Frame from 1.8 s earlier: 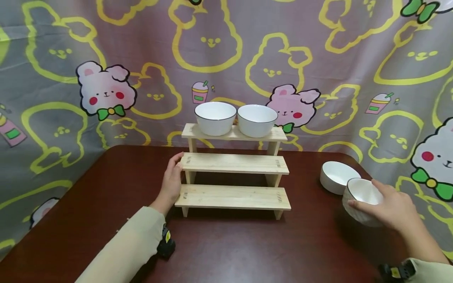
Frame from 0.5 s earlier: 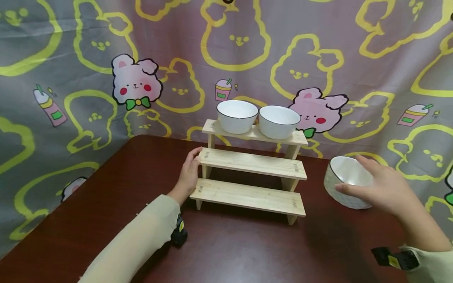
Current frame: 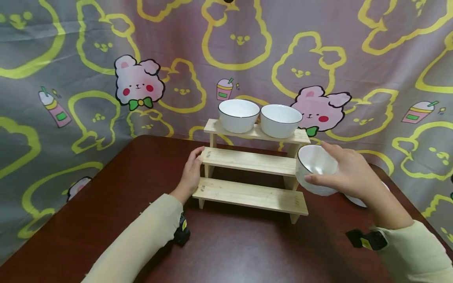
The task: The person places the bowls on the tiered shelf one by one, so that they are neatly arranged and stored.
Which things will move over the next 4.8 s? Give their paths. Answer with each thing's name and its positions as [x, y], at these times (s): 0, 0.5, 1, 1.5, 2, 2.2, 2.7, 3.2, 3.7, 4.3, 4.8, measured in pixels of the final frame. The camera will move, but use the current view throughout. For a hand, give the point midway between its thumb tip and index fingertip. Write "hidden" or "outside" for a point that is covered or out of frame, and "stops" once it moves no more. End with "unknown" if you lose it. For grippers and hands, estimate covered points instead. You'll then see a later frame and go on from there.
white bowl with dark rim: [318, 170] [289, 162] [264, 157] [244, 155] [235, 155] [233, 155] [231, 153] [231, 154] [235, 154] stops
right hand: [314, 159] [286, 153] [263, 149] [245, 148] [236, 149] [234, 150] [229, 150] [228, 144] [239, 137] [267, 129] [300, 126]

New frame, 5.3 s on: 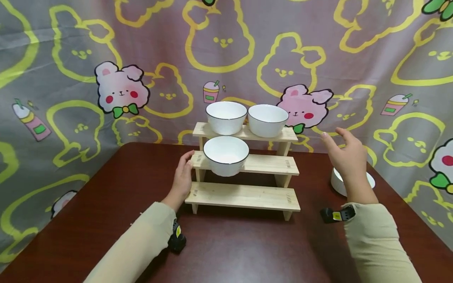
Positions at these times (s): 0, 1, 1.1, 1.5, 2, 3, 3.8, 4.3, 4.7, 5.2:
white bowl with dark rim: [352, 182] [352, 182] [352, 182] [350, 179] [350, 180] [347, 169] [330, 150] [309, 155] [297, 157] [286, 158]
right hand: [332, 131] [358, 168] [355, 170] [353, 173] [352, 176] [347, 167] [327, 144] [305, 149] [291, 150] [280, 152]

